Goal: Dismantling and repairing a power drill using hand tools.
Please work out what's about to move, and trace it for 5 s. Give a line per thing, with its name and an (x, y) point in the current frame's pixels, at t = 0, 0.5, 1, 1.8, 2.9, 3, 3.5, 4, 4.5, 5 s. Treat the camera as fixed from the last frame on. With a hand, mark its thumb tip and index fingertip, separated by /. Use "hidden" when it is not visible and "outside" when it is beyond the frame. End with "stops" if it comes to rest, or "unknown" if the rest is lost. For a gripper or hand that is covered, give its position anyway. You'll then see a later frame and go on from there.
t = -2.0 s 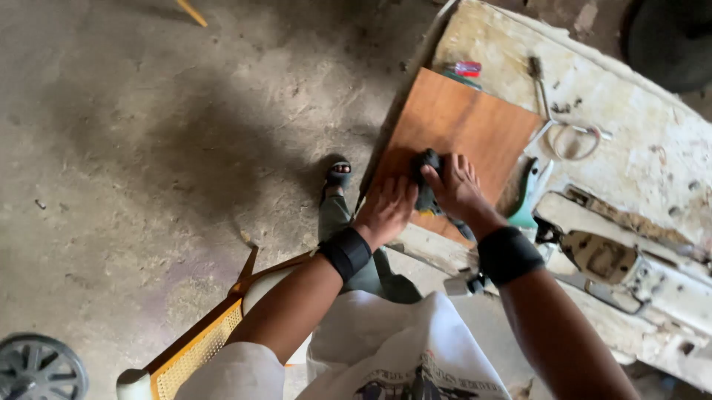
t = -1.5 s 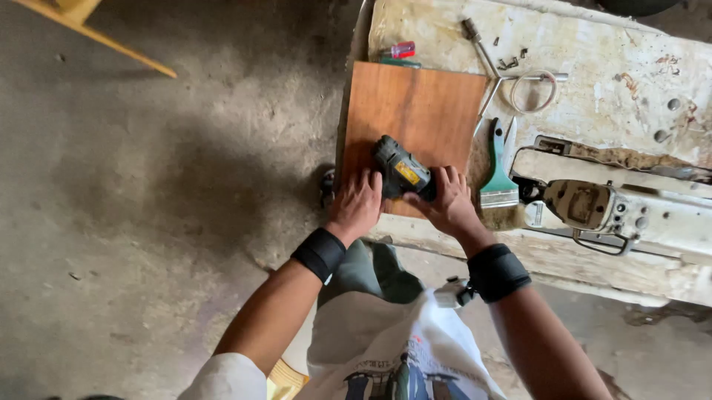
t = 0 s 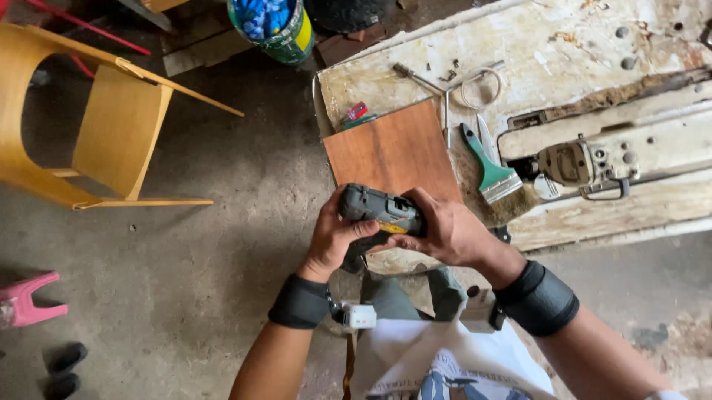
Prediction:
black and yellow cordless drill: (385, 213) (382, 217) (438, 233) (464, 213) (345, 189) (338, 185) (326, 195) (332, 201) (357, 194) (372, 189)
left hand: (376, 223)/(370, 195) (362, 216)/(366, 193) (412, 251)/(418, 188) (460, 240)/(438, 197) (335, 203)/(333, 179) (329, 198)/(323, 183) (316, 219)/(313, 185) (318, 241)/(321, 191) (340, 188)/(355, 182) (352, 165)/(369, 177)
right hand: (394, 240)/(406, 198) (411, 247)/(414, 210) (446, 271)/(457, 208) (516, 229)/(501, 183) (403, 244)/(408, 217) (397, 237)/(407, 203) (396, 251)/(409, 228) (415, 251)/(428, 234) (447, 213)/(440, 227) (458, 196)/(444, 219)

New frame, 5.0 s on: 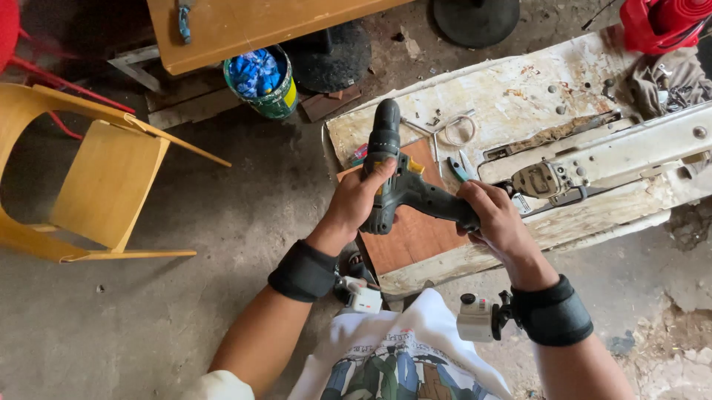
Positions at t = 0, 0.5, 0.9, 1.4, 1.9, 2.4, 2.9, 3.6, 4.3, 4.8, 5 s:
black and yellow cordless drill: (400, 184) (403, 185) (405, 187) (401, 180) (411, 184) (412, 188) (454, 207) (479, 207) (445, 186) (442, 192) (446, 201)
left hand: (390, 160)/(397, 176) (392, 161)/(405, 189) (399, 164)/(408, 186) (399, 169)/(400, 176) (413, 197)/(398, 176) (415, 204)/(400, 183) (448, 244)/(421, 193) (431, 261)/(421, 201) (417, 223)/(406, 186) (441, 231)/(419, 185) (446, 239)/(423, 185)
right hand: (468, 185)/(457, 207) (474, 170)/(466, 198) (473, 172)/(465, 196) (467, 192)/(460, 204) (427, 227)/(437, 215) (425, 238)/(437, 221) (432, 252)/(427, 219) (450, 252)/(447, 218) (431, 252)/(435, 233) (428, 247)/(432, 224) (444, 252)/(446, 196)

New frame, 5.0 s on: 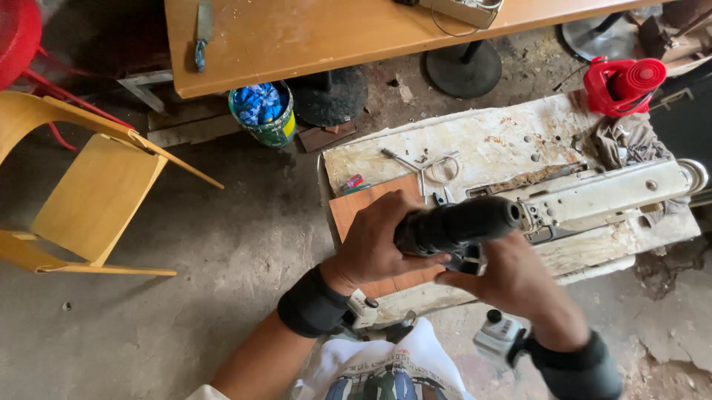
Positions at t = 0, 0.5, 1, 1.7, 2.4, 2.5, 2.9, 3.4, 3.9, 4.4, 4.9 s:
black and yellow cordless drill: (447, 229) (450, 237) (422, 212) (441, 223) (433, 234) (432, 235) (430, 239) (423, 253) (431, 249) (416, 211) (310, 244)
left hand: (447, 263)/(429, 213) (446, 259)/(422, 222) (434, 234)/(413, 202) (442, 244)/(416, 209) (420, 256)/(417, 209) (421, 257)/(417, 207) (415, 258)/(416, 216) (418, 267)/(406, 231) (430, 261)/(421, 226) (421, 230)/(399, 212) (317, 256)/(303, 254)
right hand: (442, 278)/(446, 225) (459, 257)/(471, 218) (444, 259)/(456, 211) (450, 242)/(460, 199) (439, 259)/(445, 212) (437, 260)/(447, 212) (437, 260)/(444, 221) (435, 273)/(437, 235) (421, 272)/(428, 244) (430, 215)/(421, 181) (441, 199)/(440, 201)

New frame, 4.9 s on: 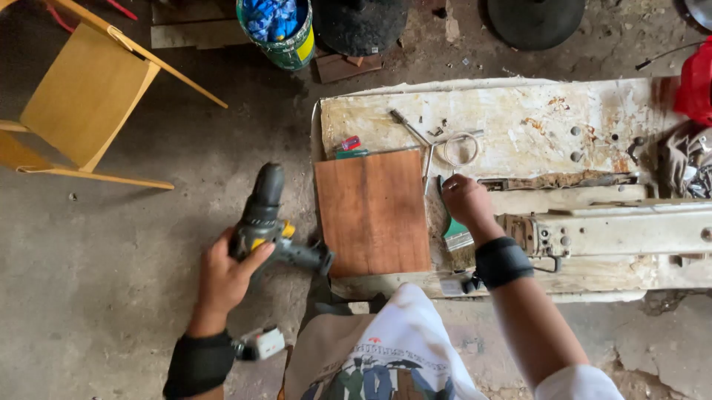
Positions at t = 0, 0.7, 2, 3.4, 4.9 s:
black and yellow cordless drill: (267, 228) (239, 281) (354, 253) (374, 252) (349, 220)
left hand: (269, 246)/(259, 235) (243, 296)/(225, 291) (343, 279)/(332, 243) (367, 271)/(361, 242) (347, 225)/(342, 223)
right hand: (446, 186)/(445, 187) (434, 133)/(438, 136) (360, 269)/(360, 264) (376, 266)/(383, 260) (333, 141)/(320, 129)

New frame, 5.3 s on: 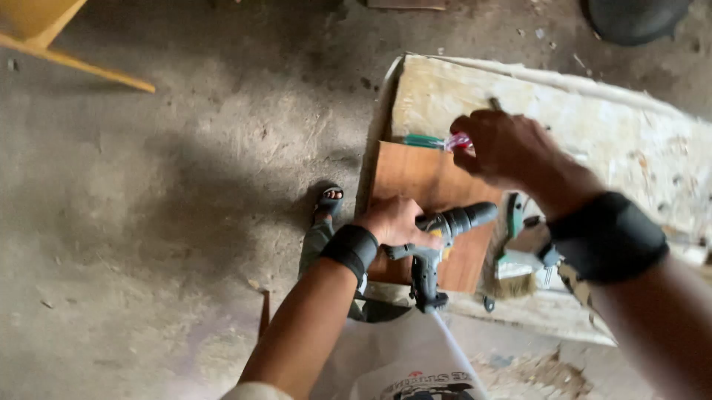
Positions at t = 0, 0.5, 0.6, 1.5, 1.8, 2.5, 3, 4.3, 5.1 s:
black and yellow cordless drill: (434, 236) (449, 244) (453, 242) (456, 251) (454, 250) (453, 249) (451, 249) (457, 252) (456, 254)
red-handled screwdriver: (459, 141) (487, 241) (486, 238) (488, 235) (487, 233) (483, 227) (481, 230) (488, 237) (487, 237)
left hand: (438, 249)/(417, 235) (457, 246)/(433, 229) (462, 248)/(440, 226) (469, 253)/(440, 230) stops
right hand: (462, 159)/(462, 137) (499, 258)/(508, 245) (499, 257)/(507, 244) (495, 253)/(498, 243) (491, 250)/(497, 242) (489, 243)/(496, 240) (488, 255)/(494, 236) stops

